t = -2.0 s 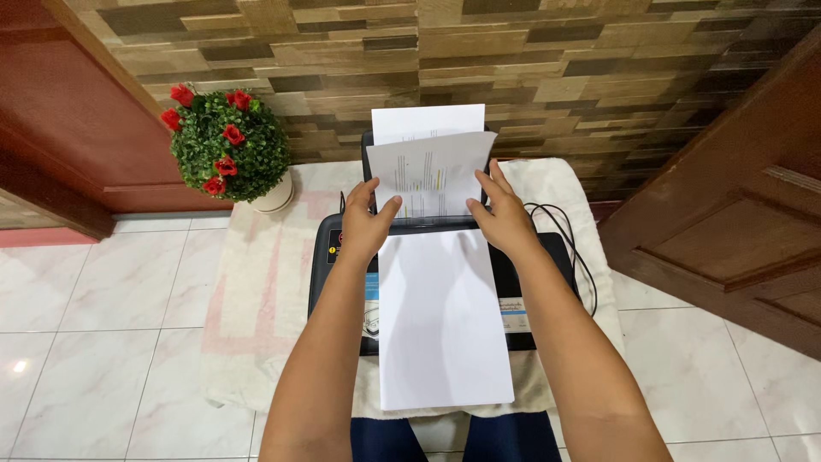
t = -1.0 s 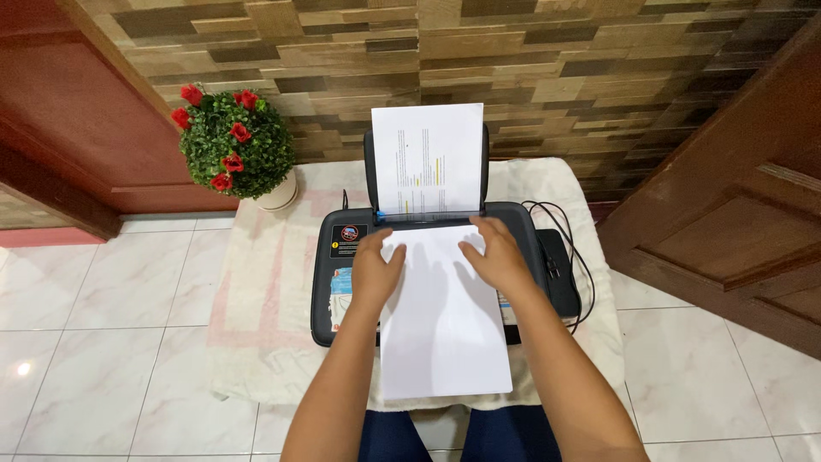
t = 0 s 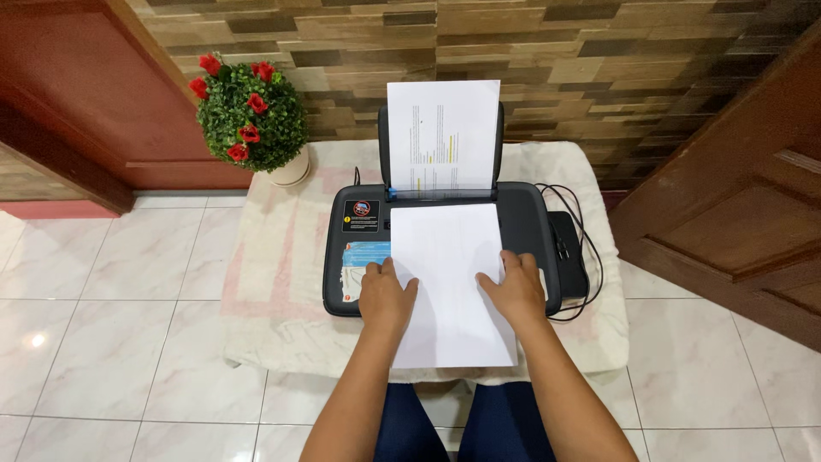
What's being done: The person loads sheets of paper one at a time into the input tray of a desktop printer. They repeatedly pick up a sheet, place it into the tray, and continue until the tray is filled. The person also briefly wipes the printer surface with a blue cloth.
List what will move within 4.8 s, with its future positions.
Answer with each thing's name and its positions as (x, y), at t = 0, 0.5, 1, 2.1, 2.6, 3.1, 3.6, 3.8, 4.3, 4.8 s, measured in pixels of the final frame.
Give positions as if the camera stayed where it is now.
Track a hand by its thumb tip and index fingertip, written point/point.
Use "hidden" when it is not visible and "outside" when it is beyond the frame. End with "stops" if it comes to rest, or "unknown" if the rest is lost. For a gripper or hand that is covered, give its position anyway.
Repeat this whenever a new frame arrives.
blank white sheet: (450, 281) (450, 281) (451, 277) (451, 176) (453, 118) (452, 114) (448, 123) (445, 131) (443, 134) (443, 142)
left hand: (416, 282)/(385, 260) (416, 284)/(387, 261) (404, 272)/(382, 257) (394, 203)/(389, 188) (399, 176)/(387, 149) (399, 167)/(388, 143) (398, 168)/(389, 149) (398, 170)/(388, 152) (401, 170)/(390, 154) (411, 181)/(392, 163)
right hand: (478, 278)/(504, 256) (497, 266)/(504, 264) (505, 259)/(509, 256) (516, 194)/(513, 183) (513, 167)/(515, 139) (507, 162)/(514, 133) (502, 167)/(507, 139) (499, 170)/(505, 142) (495, 170)/(501, 143) (484, 183)/(493, 156)

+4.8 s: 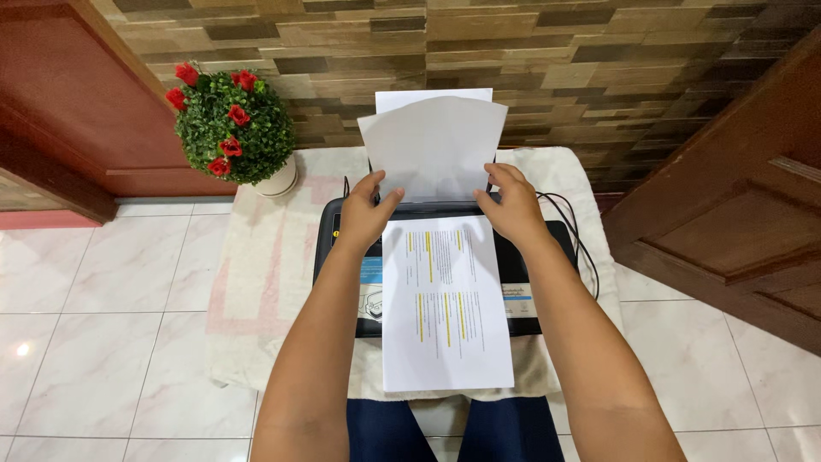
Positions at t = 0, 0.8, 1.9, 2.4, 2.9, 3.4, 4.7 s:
left hand: (401, 191)/(381, 171) (411, 202)/(387, 176) (403, 278)/(382, 257) (407, 291)/(380, 266) (402, 288)/(376, 264) (394, 278)/(379, 261) (393, 267)/(379, 257)
right hand: (476, 193)/(485, 164) (469, 205)/(481, 168) (470, 279)/(491, 252) (468, 290)/(495, 262) (469, 282)/(500, 251) (485, 255)/(493, 247) (490, 236)/(494, 237)

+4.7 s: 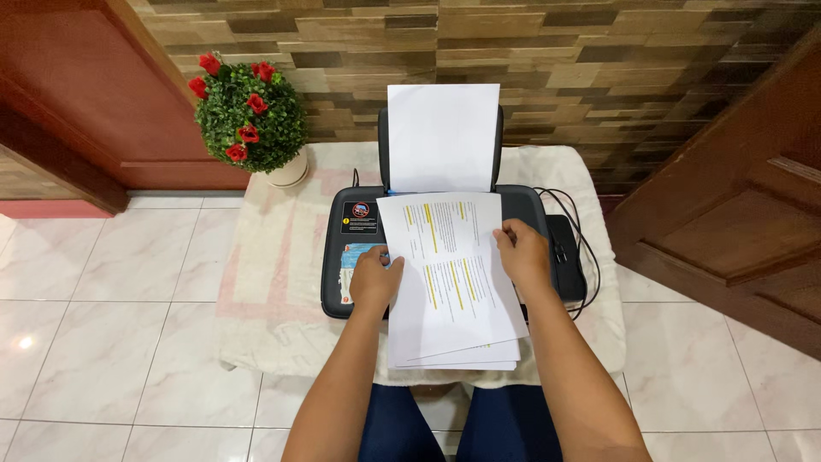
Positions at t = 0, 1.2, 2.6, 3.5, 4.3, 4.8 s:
printed sheet with long yellow highlights: (450, 271) (447, 255) (446, 192) (446, 109) (448, 115) (446, 132)
left hand: (401, 260)/(387, 251) (393, 240)/(385, 234) (400, 188)/(387, 175) (399, 147)/(382, 122) (410, 150)/(387, 124) (413, 158)/(389, 133)
right hand: (496, 231)/(500, 233) (497, 219)/(501, 220) (505, 171)/(505, 162) (502, 131)/(508, 105) (495, 142)/(504, 115) (489, 158)/(498, 130)

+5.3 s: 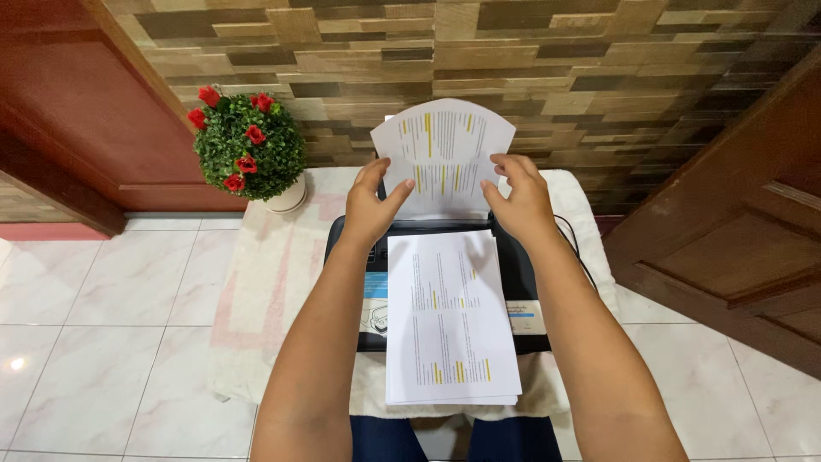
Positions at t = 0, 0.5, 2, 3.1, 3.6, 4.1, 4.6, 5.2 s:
printed sheet with long yellow highlights: (443, 160) (439, 169) (437, 195) stops
left hand: (410, 184)/(387, 160) (411, 195)/(384, 176) (415, 222)/(390, 202) (410, 264)/(396, 252) (406, 282)/(388, 269) (410, 303)/(382, 282) (412, 310)/(382, 283) (415, 308)/(385, 282)
right hand: (485, 184)/(492, 158) (479, 197)/(489, 170) (468, 227)/(474, 199) (460, 266)/(465, 247) (470, 285)/(479, 265) (469, 305)/(497, 284) (477, 305)/(502, 279) (494, 294)/(501, 290)

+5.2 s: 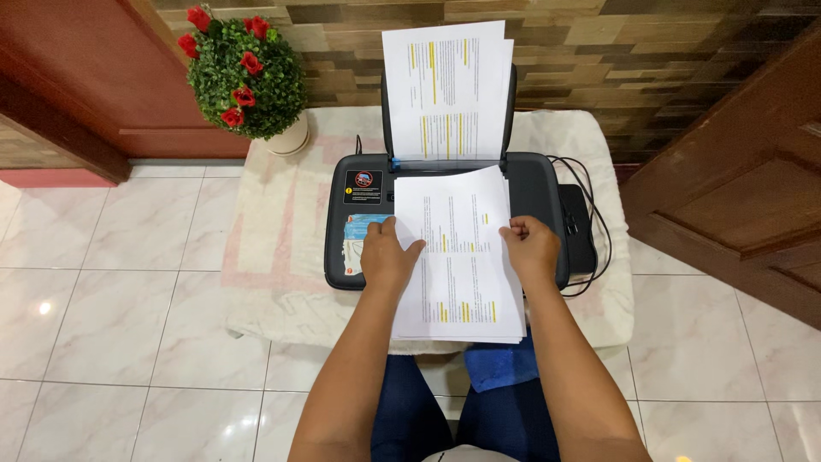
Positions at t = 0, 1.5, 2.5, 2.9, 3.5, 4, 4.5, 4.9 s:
printed sheet with short yellow highlights: (454, 252) (455, 245) (451, 201) (452, 147) (459, 65) (449, 98) (449, 126) (452, 105)
left hand: (422, 246)/(390, 221) (399, 230)/(390, 220) (400, 189)/(393, 180) (402, 157)/(393, 141) (404, 121)/(389, 94) (400, 135)/(389, 116) (412, 147)/(389, 125) (418, 146)/(394, 122)
right hand: (503, 232)/(510, 228) (508, 223)/(511, 218) (503, 182)/(504, 173) (508, 148)/(510, 134) (509, 123)/(516, 95) (503, 139)/(508, 118) (490, 154)/(500, 122) (489, 149)/(510, 106)

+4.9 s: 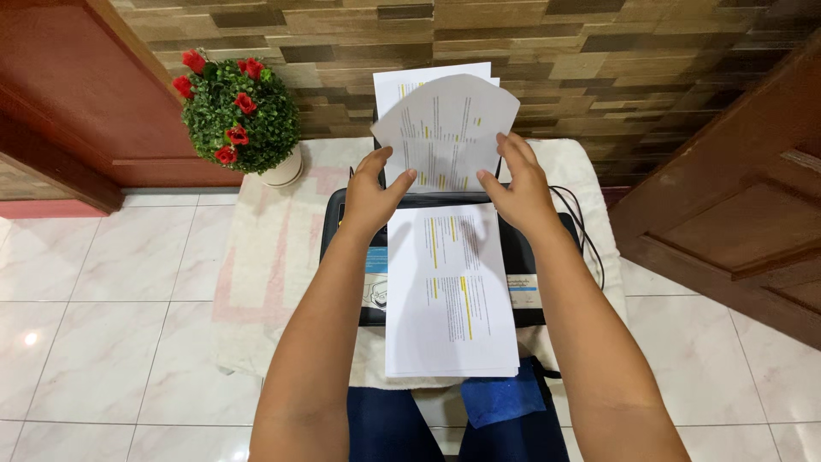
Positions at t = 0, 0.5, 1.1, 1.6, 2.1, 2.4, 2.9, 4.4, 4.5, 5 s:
blue cloth: (503, 399) (503, 399) (503, 399) (503, 399) (503, 399) (503, 399) (503, 399) (530, 417) (533, 415) (535, 411)
left hand: (412, 173)/(388, 150) (412, 172)/(389, 149) (410, 178)/(383, 153) (417, 186)/(388, 156) (424, 189)/(397, 157) (433, 205)/(411, 176) (449, 250)/(440, 226) (523, 403)/(520, 381) (523, 408)/(514, 384) (511, 409)/(507, 396)
right hand: (481, 176)/(499, 135) (484, 171)/(506, 132) (474, 180)/(495, 141) (467, 193)/(488, 150) (466, 199)/(485, 157) (461, 217)/(473, 174) (456, 256)/(460, 221) (499, 325)/(493, 319) stops

